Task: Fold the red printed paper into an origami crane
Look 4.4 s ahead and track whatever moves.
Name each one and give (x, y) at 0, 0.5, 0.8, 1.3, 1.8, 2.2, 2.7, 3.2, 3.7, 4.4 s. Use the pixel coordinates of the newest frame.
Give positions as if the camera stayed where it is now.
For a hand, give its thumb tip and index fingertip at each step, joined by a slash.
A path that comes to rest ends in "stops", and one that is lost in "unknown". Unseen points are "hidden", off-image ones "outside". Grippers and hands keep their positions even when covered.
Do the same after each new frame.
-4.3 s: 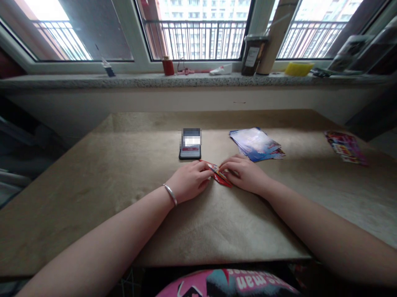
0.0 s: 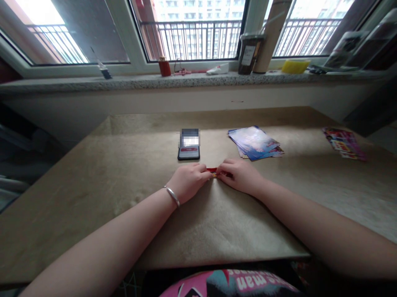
left hand: (209, 178)/(209, 178) (209, 177)/(209, 177) (209, 178)/(207, 178) (209, 179)/(210, 178) (206, 181)/(208, 178) (204, 180)/(209, 179) (203, 180)/(210, 180) (202, 181)/(206, 182) (204, 179)/(207, 177) (210, 176)/(216, 171)
right hand: (219, 175)/(219, 176) (219, 172)/(219, 174) (219, 174)/(219, 175) (219, 176)/(218, 177) (221, 175)/(220, 178) (224, 175)/(223, 178) (228, 176)/(225, 179) (227, 175)/(226, 179) (228, 174)/(224, 177) (220, 174)/(218, 172)

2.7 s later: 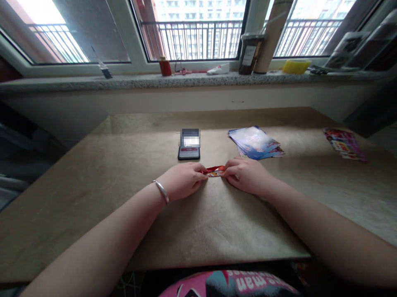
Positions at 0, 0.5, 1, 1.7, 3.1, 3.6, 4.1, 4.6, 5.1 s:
left hand: (202, 180)/(210, 180) (202, 181)/(206, 183) (204, 179)/(206, 177) (210, 177)/(215, 172) (209, 171)/(209, 174) (208, 169)/(208, 173) (209, 171)/(209, 172) (211, 173)/(208, 176) (210, 174)/(207, 177)
right hand: (227, 176)/(225, 179) (227, 175)/(225, 179) (227, 175)/(224, 177) (219, 174)/(218, 172) (219, 170)/(217, 172) (217, 170)/(215, 170) (218, 171)/(218, 171) (217, 173)/(218, 174) (226, 173)/(226, 175)

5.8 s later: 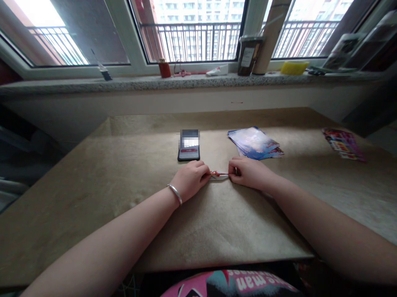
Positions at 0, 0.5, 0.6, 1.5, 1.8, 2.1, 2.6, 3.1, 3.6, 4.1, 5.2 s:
left hand: (209, 176)/(207, 177) (209, 176)/(207, 179) (209, 176)/(207, 179) (210, 176)/(212, 177) (210, 178)/(213, 177) (212, 174)/(214, 179) (211, 176)/(213, 176) (209, 178)/(211, 178) (210, 178)/(213, 178) (210, 178)/(215, 178) (214, 183)/(219, 177)
right hand: (233, 175)/(233, 176) (233, 175)/(234, 177) (234, 176)/(234, 177) (228, 174)/(227, 172) (225, 182)/(222, 181) (224, 176)/(220, 176) (222, 173)/(220, 174) (221, 175)/(218, 175) (219, 175)/(220, 177) (222, 178)/(221, 179) (230, 169)/(227, 169)

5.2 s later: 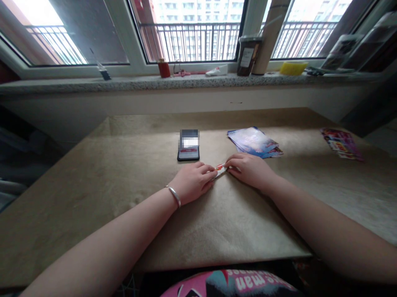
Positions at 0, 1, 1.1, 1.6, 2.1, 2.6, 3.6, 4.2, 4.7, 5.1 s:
left hand: (213, 183)/(219, 176) (209, 176)/(214, 176) (210, 175)/(214, 175) (209, 174)/(210, 176) (210, 174)/(210, 174) (210, 176)/(212, 176) (210, 172)/(210, 171) (210, 171)/(210, 173) stops
right hand: (230, 169)/(226, 169) (223, 173)/(222, 172) (223, 173)/(220, 172) (220, 175)/(219, 175) (220, 173)/(221, 173) (220, 173)/(220, 174) (216, 172)/(216, 168) stops

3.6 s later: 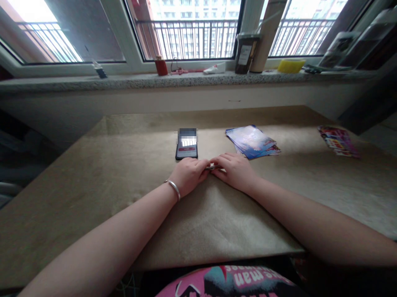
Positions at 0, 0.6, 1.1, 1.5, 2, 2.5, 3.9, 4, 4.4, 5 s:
red printed origami paper: (211, 167) (211, 170) (211, 169) (211, 168) (212, 168) (212, 170) (216, 179) (216, 180) (215, 180) (213, 177)
left hand: (207, 170)/(207, 169) (208, 169)/(207, 172) (208, 168)/(207, 172) (210, 167)/(208, 170) (209, 167)/(206, 169) (206, 169)/(203, 171) (212, 183)/(218, 177) (212, 182)/(219, 177) (212, 182)/(217, 178) (209, 178)/(210, 176)
right hand: (213, 170)/(213, 166) (214, 171)/(215, 169) (213, 169)/(214, 168) (213, 168)/(214, 168) (214, 169)/(217, 170) (218, 170)/(217, 171) (222, 168)/(219, 169) (222, 166)/(219, 168) (223, 175)/(219, 175) (218, 177)/(215, 176)

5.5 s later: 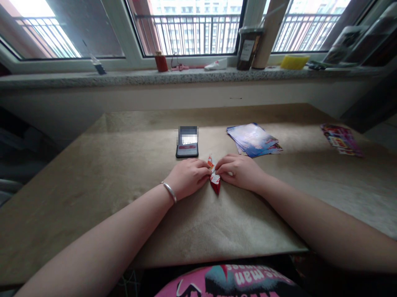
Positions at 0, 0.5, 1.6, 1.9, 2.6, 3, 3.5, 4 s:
left hand: (210, 176)/(212, 176) (212, 176)/(210, 176) (207, 171)/(207, 172) (208, 168)/(205, 172) (207, 170)/(204, 171) (205, 174)/(211, 171) stops
right hand: (219, 174)/(217, 177) (220, 173)/(218, 176) (218, 170)/(217, 171) (213, 168)/(217, 171) (213, 164)/(213, 167) (215, 167)/(220, 171) (215, 165)/(221, 170) (219, 170)/(220, 172)

